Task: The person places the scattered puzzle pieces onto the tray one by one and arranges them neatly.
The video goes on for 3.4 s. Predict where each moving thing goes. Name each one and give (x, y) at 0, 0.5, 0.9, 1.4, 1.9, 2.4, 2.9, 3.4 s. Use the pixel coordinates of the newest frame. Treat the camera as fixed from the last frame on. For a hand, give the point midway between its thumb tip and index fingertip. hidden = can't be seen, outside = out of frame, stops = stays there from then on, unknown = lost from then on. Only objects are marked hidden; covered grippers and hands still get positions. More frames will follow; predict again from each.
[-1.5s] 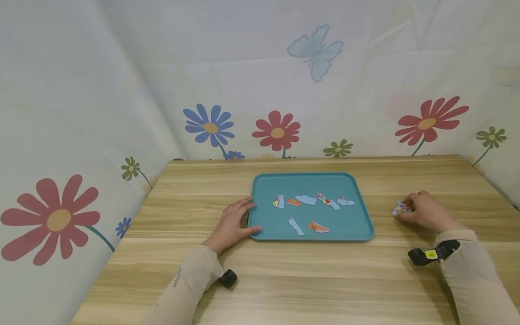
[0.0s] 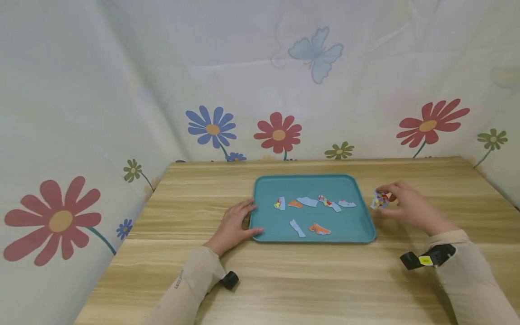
colorful patterned puzzle piece: (380, 200) (365, 203) (356, 213) (347, 221) (344, 224) (343, 225) (343, 225) hidden
right hand: (367, 201) (353, 205) (345, 211) (337, 219) (334, 223) stops

